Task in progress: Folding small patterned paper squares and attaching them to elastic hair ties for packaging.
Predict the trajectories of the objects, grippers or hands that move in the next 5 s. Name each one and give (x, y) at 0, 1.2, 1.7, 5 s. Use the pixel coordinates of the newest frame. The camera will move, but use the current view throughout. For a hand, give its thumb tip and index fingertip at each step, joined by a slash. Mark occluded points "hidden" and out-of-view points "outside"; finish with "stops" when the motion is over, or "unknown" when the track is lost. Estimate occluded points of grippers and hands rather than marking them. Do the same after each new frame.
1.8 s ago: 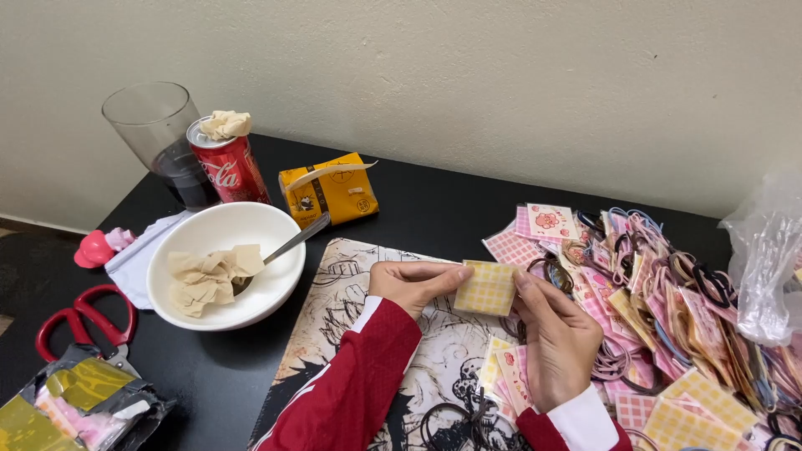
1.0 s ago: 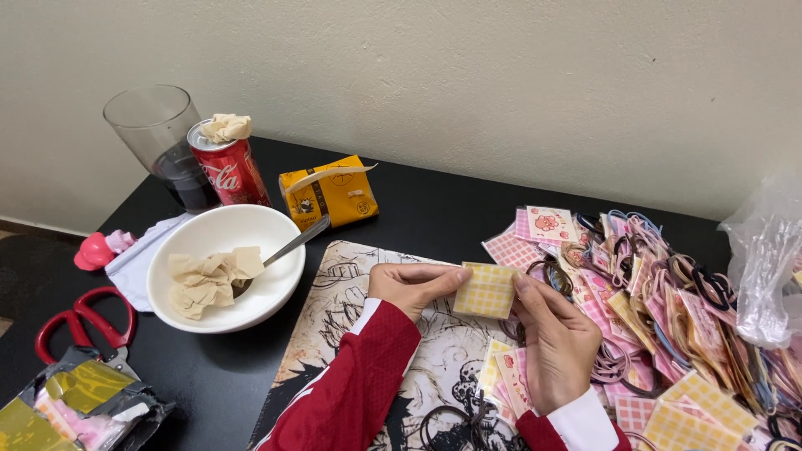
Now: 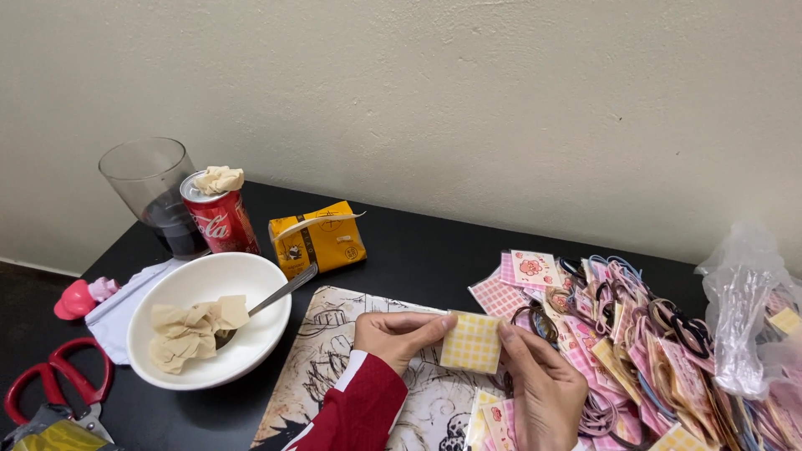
yellow checked packet with pink cartoon front: (500, 423) (500, 423) (500, 423) (478, 341)
left hand: (453, 320)/(447, 316) (445, 321)/(441, 315) (447, 321)/(440, 315) (468, 344)/(468, 328)
right hand: (506, 333)/(511, 323) (496, 341)/(497, 329) (498, 338)/(499, 328) (692, 400)/(673, 381)

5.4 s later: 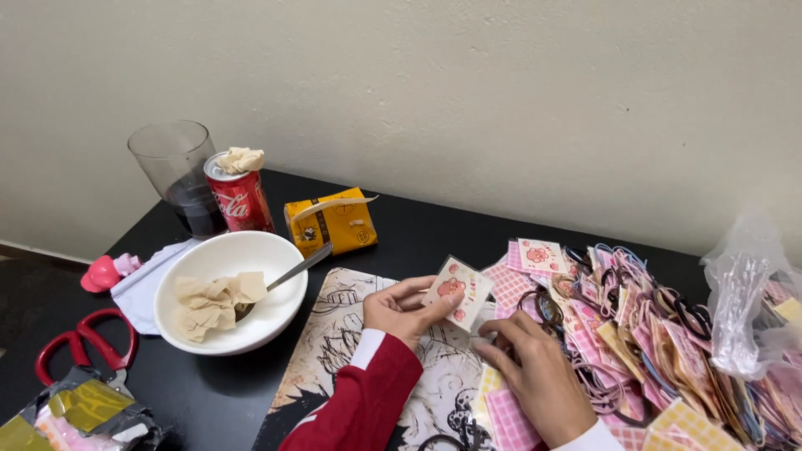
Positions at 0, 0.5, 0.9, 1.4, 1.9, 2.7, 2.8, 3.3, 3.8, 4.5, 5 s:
yellow checked packet with pink cartoon front: (459, 294) (471, 305) (481, 304) (481, 303) (471, 310) (479, 321) (480, 323) (484, 322) (484, 322) (484, 325) (488, 313)
purple elastic hair ties: (511, 348) (506, 353) (522, 342) (529, 314) (507, 305) (513, 323) (515, 324) (523, 316) (520, 321) (531, 310) (535, 315)
left hand: (461, 300)/(445, 281) (473, 303)/(471, 299) (486, 301)/(482, 293) (484, 300)/(483, 284) (485, 299)/(487, 302) (489, 318)/(493, 302) (490, 322)/(493, 305) (490, 323)/(493, 302) (488, 321)/(490, 297) (491, 325)/(488, 294) (468, 329)/(498, 315)
right hand: (475, 350)/(476, 338) (498, 345)/(512, 342) (520, 310)/(516, 316) (504, 311)/(511, 307) (487, 318)/(494, 300) (497, 323)/(505, 298) (497, 322)/(506, 296) (502, 313)/(511, 295) (499, 320)/(508, 298) (511, 314)/(522, 295) (509, 316)/(512, 301)

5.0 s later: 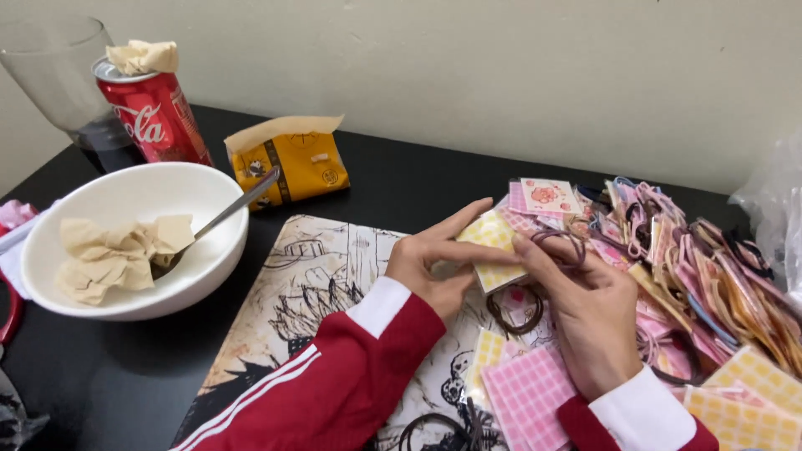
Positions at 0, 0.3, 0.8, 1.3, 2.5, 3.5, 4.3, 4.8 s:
yellow checked packet with pink cartoon front: (494, 251) (502, 247) (498, 251) (489, 255) (489, 251) (509, 264) (511, 258) (464, 241)
purple elastic hair ties: (559, 247) (569, 252) (554, 257) (538, 263) (539, 275) (547, 266) (583, 265) (576, 266)
left hand: (468, 276)/(509, 250) (475, 228)/(471, 209) (501, 268)/(498, 240) (499, 259)/(499, 242) (498, 260)/(505, 239) (502, 270)/(519, 233) (491, 264)/(503, 234) (481, 249)/(483, 234)
right hand: (523, 252)/(525, 236) (529, 246)/(536, 232) (521, 255)/(533, 231) (514, 268)/(522, 239) (509, 265)/(515, 234) (518, 257)/(527, 243) (532, 248)/(541, 234) (527, 261)/(530, 245)

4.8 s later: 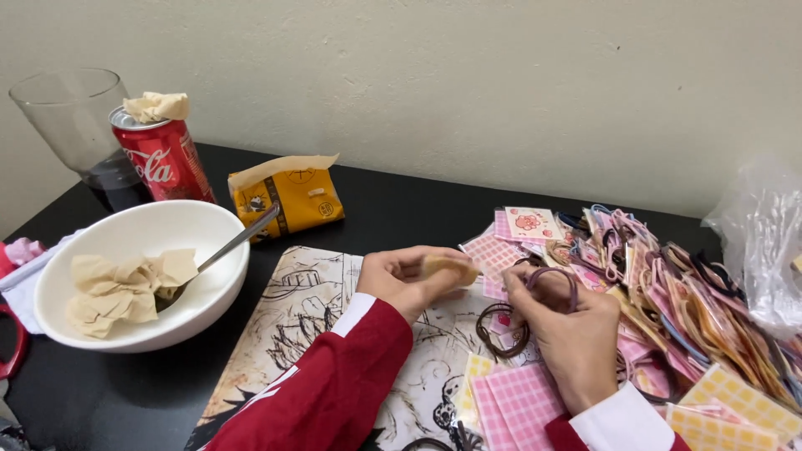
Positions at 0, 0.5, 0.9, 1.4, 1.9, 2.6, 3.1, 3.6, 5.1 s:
yellow checked packet with pink cartoon front: (449, 268) (435, 266) (443, 267) (450, 280) (443, 265) (458, 261) (469, 266) (473, 266) (471, 286)
purple elastic hair ties: (553, 289) (553, 273) (501, 275) (505, 268) (499, 263) (498, 261) hidden hidden hidden
left hand: (465, 276)/(466, 262) (462, 268)/(463, 262) (471, 279)/(463, 251) (480, 297)/(471, 261) (476, 293)/(466, 271) (452, 248)/(469, 257) (462, 266)/(467, 255) (463, 267)/(472, 255) (454, 267)/(458, 254)
right hand: (508, 286)/(511, 271) (506, 273)/(500, 249) (471, 287)/(477, 267) (485, 282)/(495, 263) (485, 284)/(493, 263) (478, 275)/(481, 258) (467, 282)/(466, 260) (460, 292)/(460, 262) (510, 269)/(517, 252)

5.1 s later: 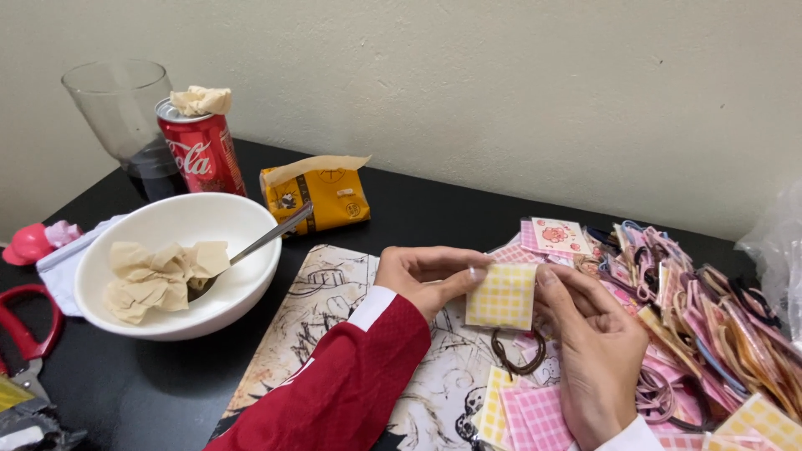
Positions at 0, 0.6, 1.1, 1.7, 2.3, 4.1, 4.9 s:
yellow checked packet with pink cartoon front: (501, 296) (506, 294) (506, 296) (509, 296) (487, 294) outside outside
pink checked packet: (541, 418) (541, 418) (541, 418) (541, 418) (541, 418) hidden (481, 281)
left hand: (484, 275)/(489, 262) (493, 290)/(493, 263) (494, 296)/(491, 261) (495, 299)/(491, 258) (505, 286)/(496, 269) unknown
right hand: (543, 281)/(549, 264) (544, 280)/(544, 268) (544, 282)/(545, 269) (545, 283)/(561, 261) (523, 288)/(523, 274) outside outside

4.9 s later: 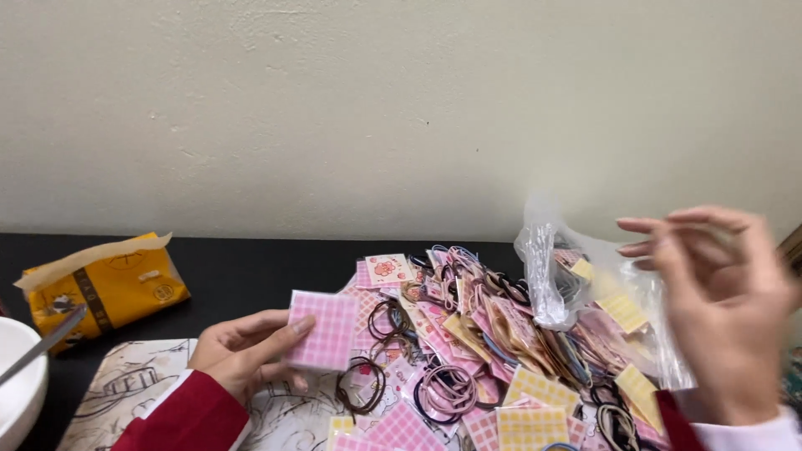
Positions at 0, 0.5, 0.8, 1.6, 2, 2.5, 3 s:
pink checked packet: (321, 330) (308, 322) (304, 323) (308, 335) (305, 339) (304, 335) (310, 339)
left hand: (310, 327)/(317, 317) (307, 329)/(301, 308) (304, 332)/(307, 309) (294, 311)/(312, 329) (311, 340)/(321, 330) (310, 332)/(317, 320) (316, 342)/(322, 323)
right hand: (653, 241)/(668, 226) (365, 384)/(366, 379) (325, 359)/(337, 375) (327, 346)/(315, 328) (328, 344)/(323, 324) (332, 339)/(328, 317) (334, 339)/(329, 323)

